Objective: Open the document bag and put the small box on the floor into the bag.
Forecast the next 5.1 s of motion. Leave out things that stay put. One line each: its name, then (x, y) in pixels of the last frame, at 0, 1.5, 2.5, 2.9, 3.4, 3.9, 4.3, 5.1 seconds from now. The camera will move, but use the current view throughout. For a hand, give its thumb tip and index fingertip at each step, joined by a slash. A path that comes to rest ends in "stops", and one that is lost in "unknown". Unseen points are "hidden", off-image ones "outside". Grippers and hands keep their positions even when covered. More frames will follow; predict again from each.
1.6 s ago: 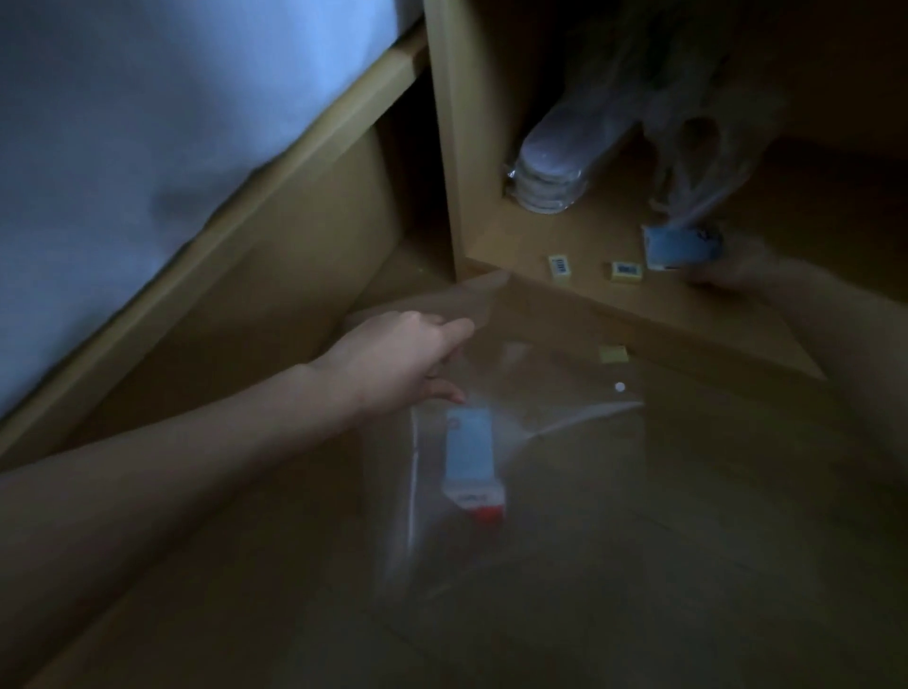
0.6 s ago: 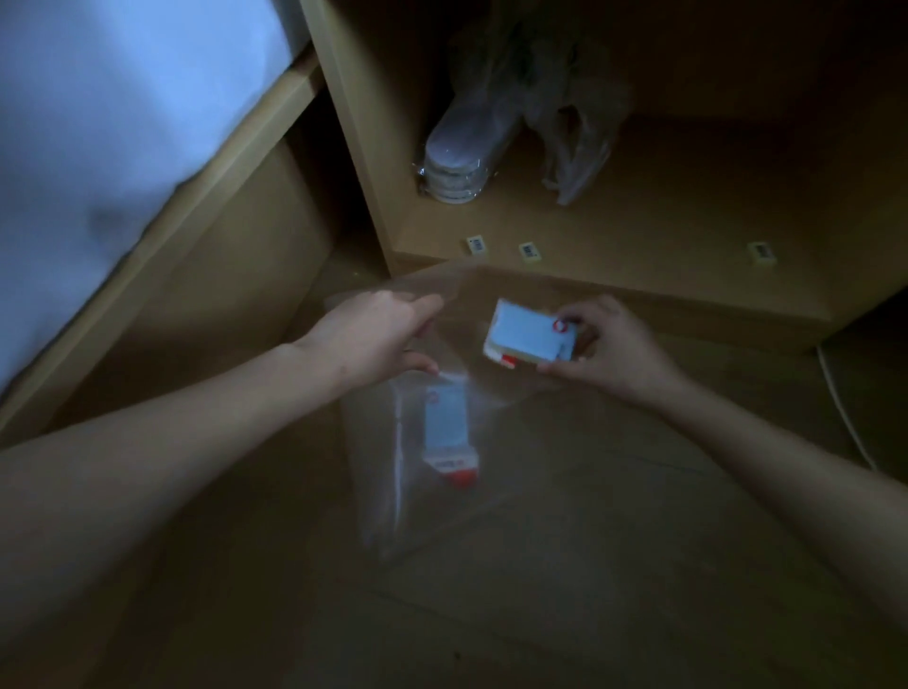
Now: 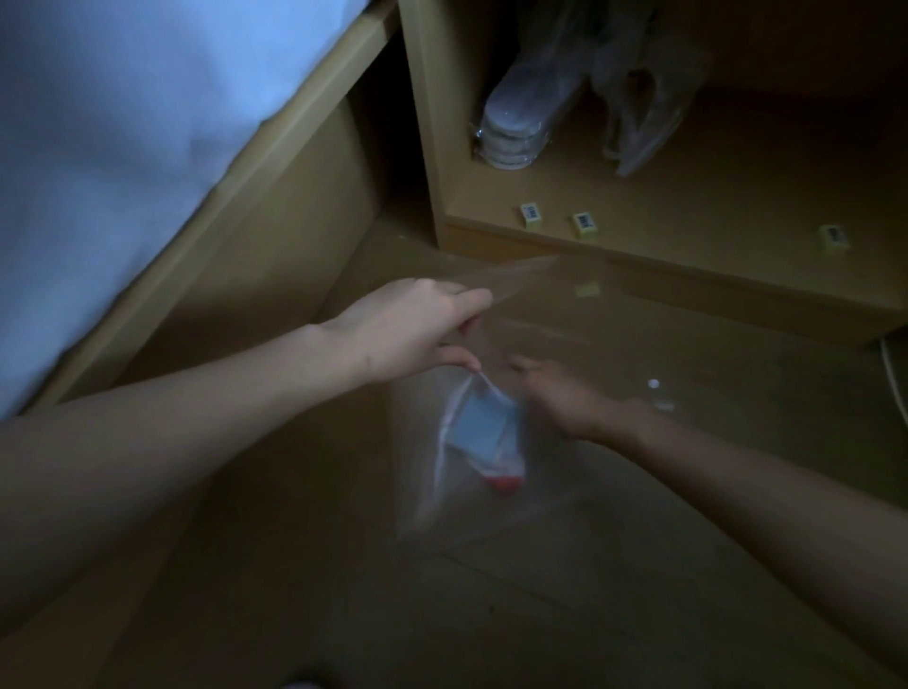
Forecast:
clear document bag with sticky note packs: (497, 412) hidden hidden hidden hidden hidden hidden outside
blue sticky note pack with red tab: (497, 462) hidden hidden hidden hidden hidden hidden outside

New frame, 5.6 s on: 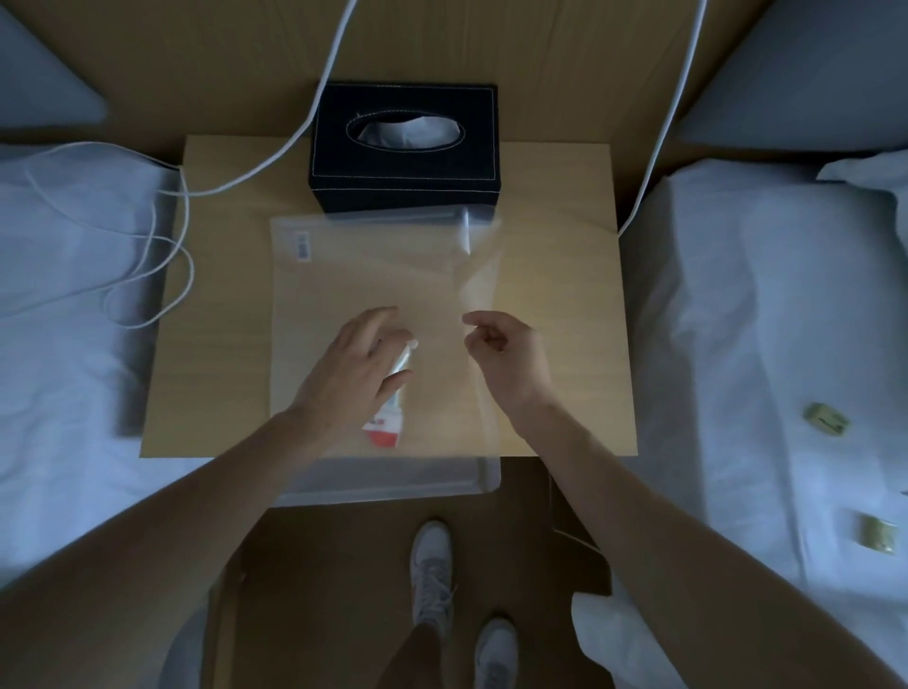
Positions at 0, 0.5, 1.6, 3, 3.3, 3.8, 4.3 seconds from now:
clear document bag with sticky note packs: (386, 355) (386, 357) (392, 361) (462, 383) (458, 386) (491, 417) hidden
blue sticky note pack with red tab: (384, 426) (384, 426) (384, 426) (520, 390) (523, 391) (545, 421) hidden
red and white barcode pack: (397, 362) (397, 362) (397, 362) (475, 382) (474, 387) (474, 502) hidden
left hand: (408, 375)/(401, 341) (367, 370)/(358, 325) (374, 466)/(365, 404) (345, 329)/(337, 292) (325, 325)/(324, 322) (272, 411)/(275, 405) unknown
right hand: (476, 334)/(463, 316) (510, 341)/(512, 319) (521, 468)/(553, 438) (596, 382)/(588, 368) (597, 375)/(587, 373) (722, 413)/(698, 415) unknown

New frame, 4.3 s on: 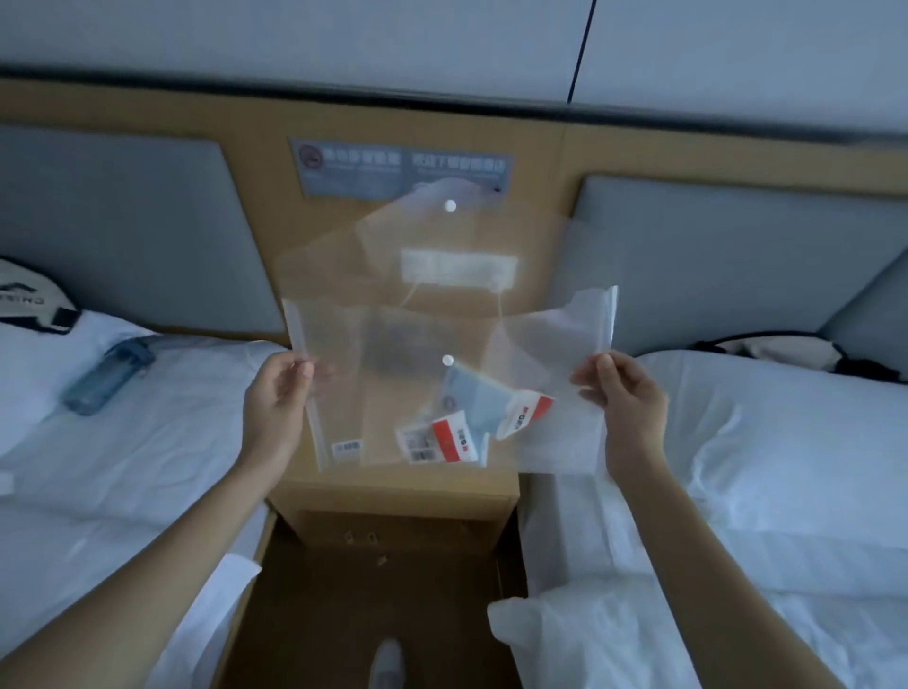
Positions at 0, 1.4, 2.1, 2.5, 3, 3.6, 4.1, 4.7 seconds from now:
clear document bag with sticky note packs: (454, 372) (406, 444) (424, 445) (417, 450) stops
blue sticky note pack with red tab: (497, 402) (424, 481) (435, 478) stops
light blue sticky note pack: (471, 445) (406, 506) (413, 508) stops
red and white barcode pack: (437, 440) (382, 463) (403, 449) stops
left hand: (307, 366)/(313, 363) (335, 422)/(336, 418) (377, 423)/(374, 398) (423, 458)/(427, 450) stops
right hand: (601, 362)/(588, 363) (488, 446)/(482, 446) (491, 445)/(498, 436) (473, 408)/(482, 393) (447, 395)/(451, 382) (442, 415)/(429, 409) (431, 438)/(425, 432) (431, 436)/(426, 434)

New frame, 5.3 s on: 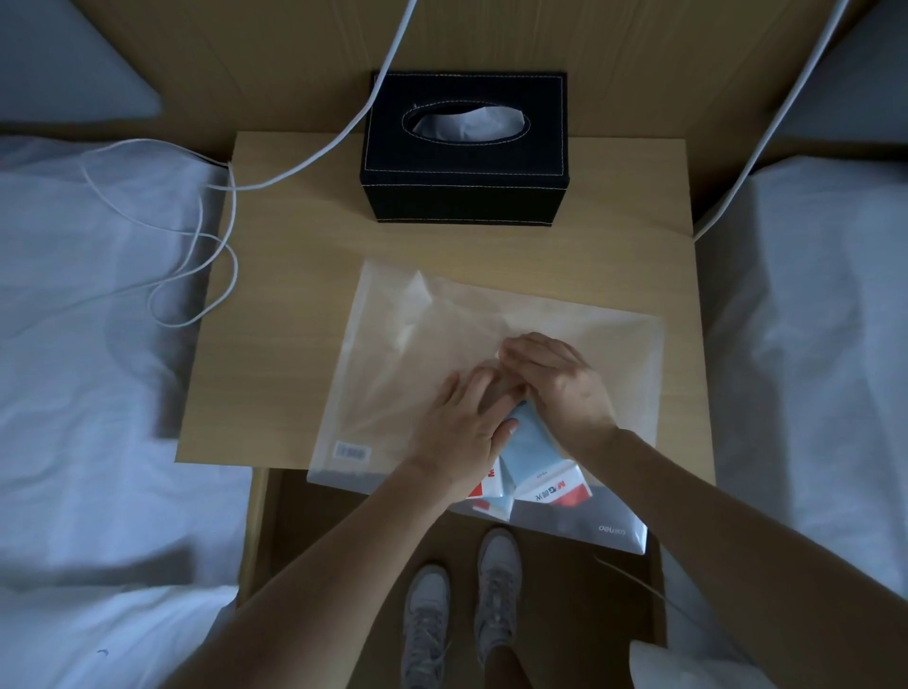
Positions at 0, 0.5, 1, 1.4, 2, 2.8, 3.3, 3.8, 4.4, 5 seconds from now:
clear document bag with sticky note packs: (491, 405) (491, 403) (490, 403) (491, 404) (487, 401) (491, 401) (488, 404) (489, 404) (490, 401) (402, 415)
blue sticky note pack with red tab: (542, 462) (542, 462) (542, 462) (542, 462) (542, 462) (542, 462) (542, 462) (542, 462) (533, 456) (448, 476)
light blue sticky note pack: (495, 507) (495, 507) (495, 507) (495, 507) (495, 507) (495, 507) (495, 507) (495, 507) (489, 504) (414, 532)
red and white barcode pack: (484, 482) (484, 482) (484, 482) (484, 482) (484, 482) (484, 482) (484, 482) (484, 482) (462, 486) (327, 557)
left hand: (511, 416)/(516, 383) (511, 416)/(512, 391) (507, 421)/(491, 347) (509, 414)/(493, 339) (507, 414)/(497, 340) (488, 370)/(489, 311) (439, 338)/(428, 285) (355, 356)/(327, 313) (361, 412)/(342, 376) (228, 468)/(201, 413)
right hand: (522, 367)/(506, 356) (520, 376)/(508, 354) (509, 381)/(508, 352) (511, 380)/(507, 354) (520, 416)/(513, 371) (532, 377)/(542, 321) (572, 354)/(586, 305) (620, 384)/(667, 340) (607, 449)/(664, 416) (552, 438)/(555, 413)

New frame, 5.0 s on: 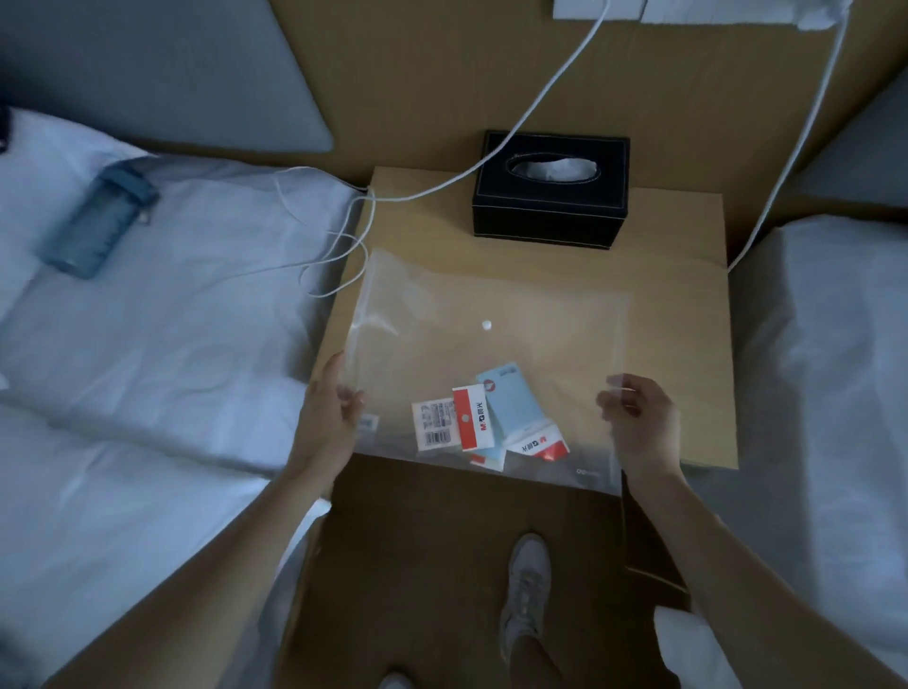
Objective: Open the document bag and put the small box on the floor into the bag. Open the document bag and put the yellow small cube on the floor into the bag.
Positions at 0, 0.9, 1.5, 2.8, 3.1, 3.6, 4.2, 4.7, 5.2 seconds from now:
clear document bag with sticky note packs: (485, 372) outside outside outside outside outside hidden hidden hidden
blue sticky note pack with red tab: (521, 413) outside outside outside outside outside outside hidden hidden
light blue sticky note pack: (488, 457) outside outside hidden hidden hidden hidden hidden hidden
red and white barcode pack: (453, 420) outside outside outside outside outside hidden hidden hidden
clear document bag with white clip packets: hidden hidden outside outside outside (104, 575) (242, 607) (470, 638) (495, 587)
left hand: (363, 387)/(349, 347) outside outside outside outside outside (98, 640)/(77, 597) (349, 650)/(344, 600) (427, 586)/(420, 553)
right hand: (602, 398)/(606, 381) outside outside outside (42, 552)/(24, 559) (253, 516)/(257, 513) (402, 608)/(397, 604) (584, 684)/(583, 678) (559, 613)/(559, 613)

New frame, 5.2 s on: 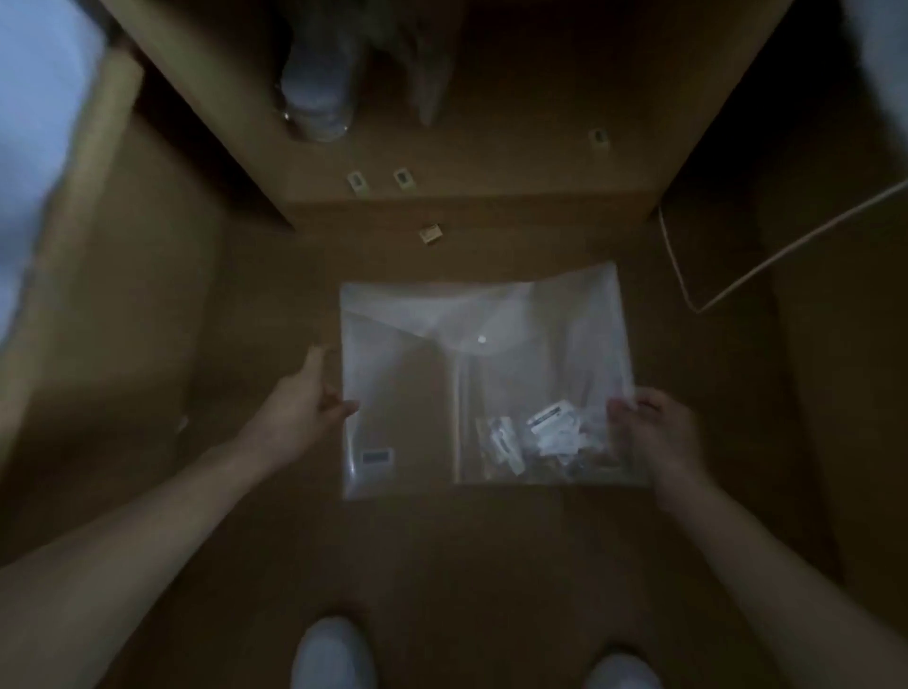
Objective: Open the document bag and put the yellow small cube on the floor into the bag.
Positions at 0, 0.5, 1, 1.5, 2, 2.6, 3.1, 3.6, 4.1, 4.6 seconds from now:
clear document bag with white clip packets: (485, 386) (474, 400) (468, 402) (466, 410) (463, 427) (450, 448) (461, 451) (461, 449) (449, 454) (446, 466)
left hand: (355, 402)/(337, 351) (368, 365)/(364, 329) (482, 403)/(456, 347) (469, 405)/(456, 358) (463, 415)/(459, 372) (450, 417)/(464, 379) (500, 432)/(506, 399) (481, 419)/(461, 376) (443, 393)/(438, 374) (461, 421)/(429, 393)
right hand: (611, 407)/(612, 404) (585, 446)/(601, 442) (477, 379)/(479, 329) (487, 367)/(496, 370) (489, 345)/(489, 353) (552, 356)/(557, 355) (568, 385)/(573, 386) (573, 369)/(578, 372) (552, 361)/(553, 351) (560, 374)/(561, 373)

